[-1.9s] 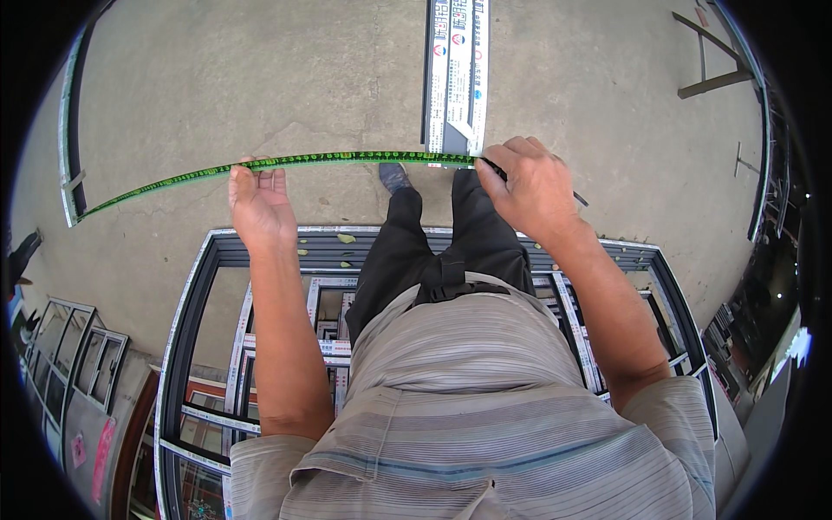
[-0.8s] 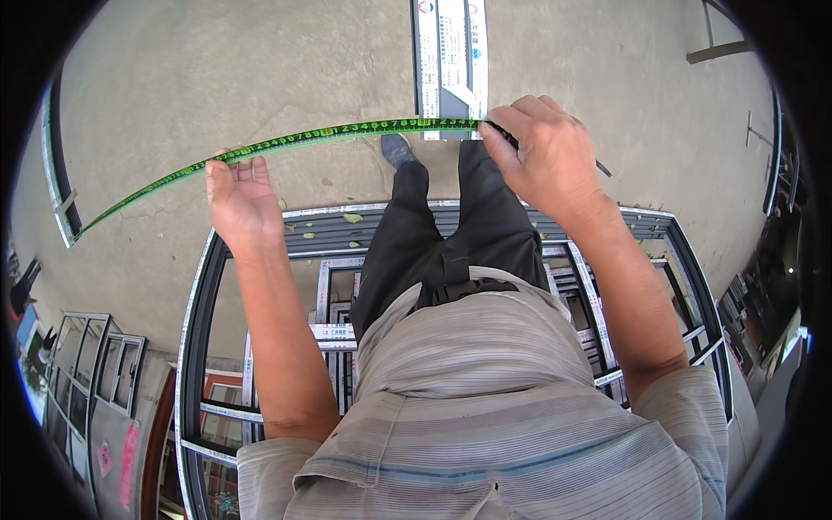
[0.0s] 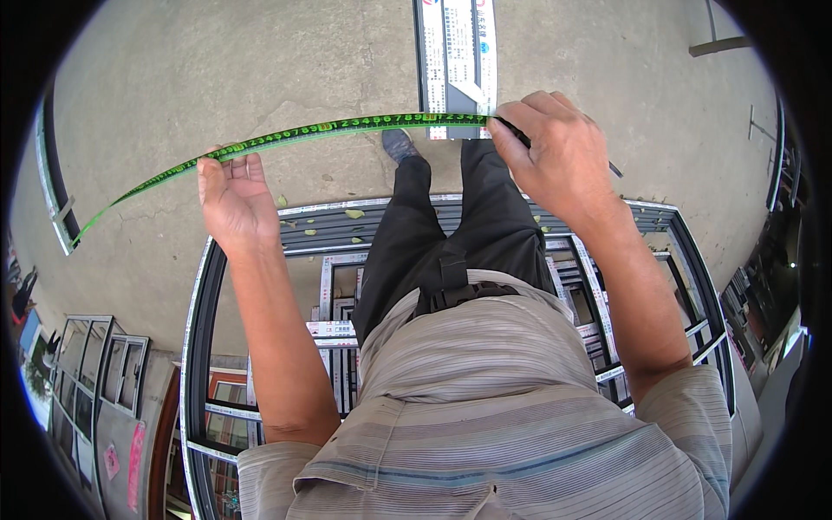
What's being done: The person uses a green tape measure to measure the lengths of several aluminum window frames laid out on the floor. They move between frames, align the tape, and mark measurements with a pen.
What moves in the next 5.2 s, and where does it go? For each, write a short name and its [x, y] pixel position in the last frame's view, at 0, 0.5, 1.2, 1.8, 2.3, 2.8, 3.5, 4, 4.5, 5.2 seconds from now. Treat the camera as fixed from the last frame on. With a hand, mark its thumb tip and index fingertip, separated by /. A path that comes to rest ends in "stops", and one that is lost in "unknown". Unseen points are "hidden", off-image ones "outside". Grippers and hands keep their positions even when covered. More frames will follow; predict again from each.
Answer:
green tape measure: [309, 130] [307, 135] [287, 144] [221, 156] [218, 160] [236, 158] [308, 138] [308, 134] [307, 135] [310, 140]
left hand: [209, 158]/[211, 151] [214, 161]/[217, 152] [219, 165]/[225, 156] [237, 153]/[250, 145] [239, 152]/[254, 145] [235, 161]/[247, 152] [407, 148]/[412, 124] [420, 160]/[420, 131] [436, 175]/[423, 126] [438, 176]/[424, 128]
right hand: [497, 128]/[509, 125] [500, 130]/[511, 130] [502, 135]/[512, 132] [519, 131]/[520, 121] [521, 131]/[522, 121] [515, 136]/[517, 127] [499, 135]/[510, 134] [504, 132]/[507, 124] [499, 130]/[510, 129] [497, 132]/[508, 129]

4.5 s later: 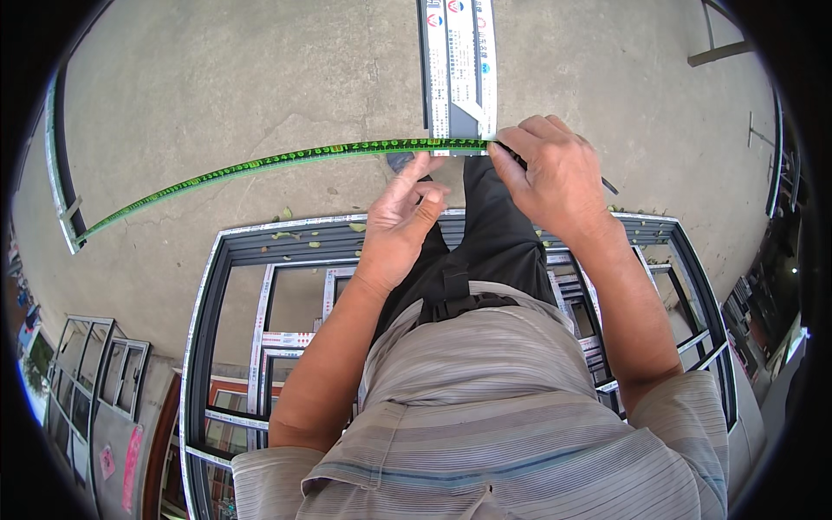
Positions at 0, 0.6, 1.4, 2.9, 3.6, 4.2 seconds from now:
green tape measure: [315, 153] [318, 159] [264, 164] [264, 160] [202, 169] [196, 155]
left hand: [438, 194]/[426, 146] [440, 195]/[427, 148] [438, 180]/[434, 155] [177, 203]/[180, 183] [137, 172]/[151, 156] [131, 169]/[140, 163]
right hand: [499, 151]/[510, 149] [497, 152]/[507, 149] [505, 153]/[512, 148] [554, 138]/[561, 136] [503, 220]/[511, 214] [542, 189]/[553, 192]

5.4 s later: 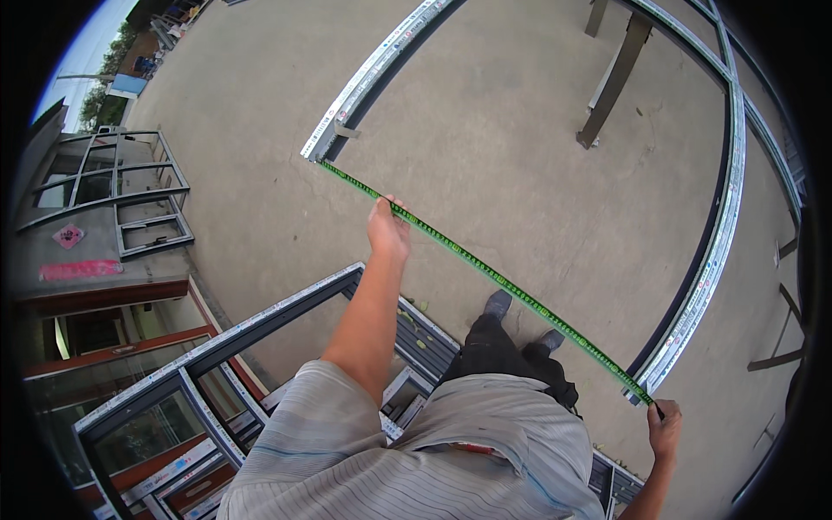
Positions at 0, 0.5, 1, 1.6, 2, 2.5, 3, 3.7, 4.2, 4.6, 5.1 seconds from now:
green tape measure: [494, 274] [490, 276] [529, 318] stops
left hand: [381, 198]/[389, 197] [372, 194]/[381, 194] [340, 187]/[345, 188] [320, 160]/[326, 160] stops
right hand: [653, 409]/[654, 409] [653, 410]/[655, 409] [642, 407]/[644, 406] [638, 401]/[641, 398] stops

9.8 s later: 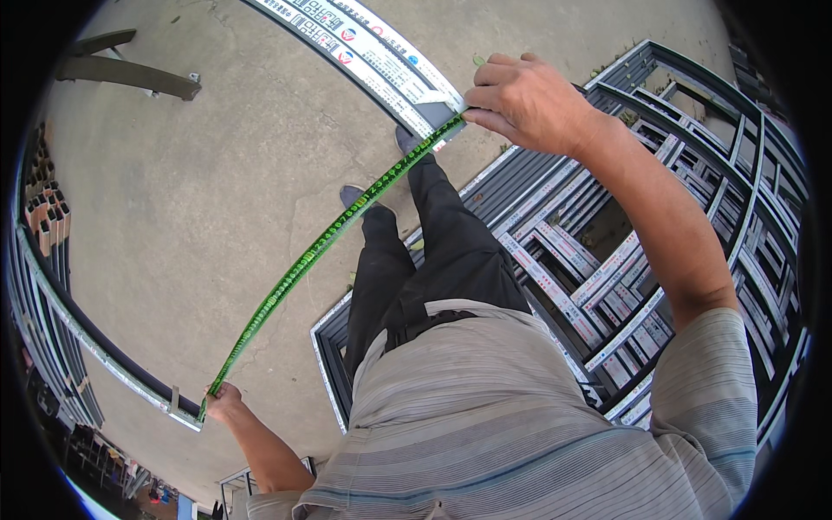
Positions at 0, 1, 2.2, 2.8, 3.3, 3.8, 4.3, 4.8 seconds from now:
right hand: [473, 115]/[476, 101] [470, 112]/[479, 102] [470, 112]/[477, 101] [473, 108]/[443, 79] [473, 99]/[399, 105] [469, 92]/[396, 116] [472, 92]/[404, 113] [473, 92]/[405, 111]

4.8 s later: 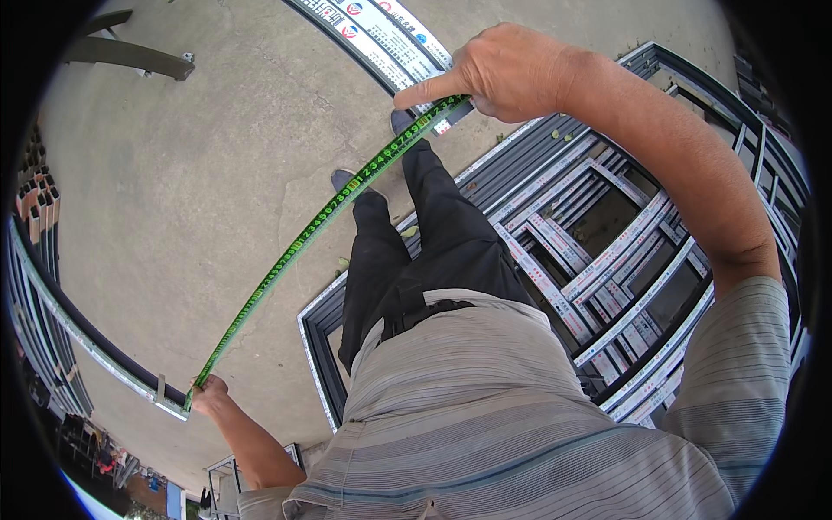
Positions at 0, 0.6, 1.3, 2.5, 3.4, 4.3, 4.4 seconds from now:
green tape measure: [318, 220] [317, 221] [313, 221] [328, 47] hidden hidden hidden
left hand: [191, 385]/[188, 382] [191, 385]/[188, 382] [191, 382]/[189, 379] [137, 121]/[161, 107] outside unknown
right hand: [478, 78]/[405, 94] [478, 79]/[407, 93] [483, 80]/[398, 95] [612, 91]/[611, 91] [647, 27]/[644, 34] [693, 29]/[690, 30] [696, 31]/[693, 32]

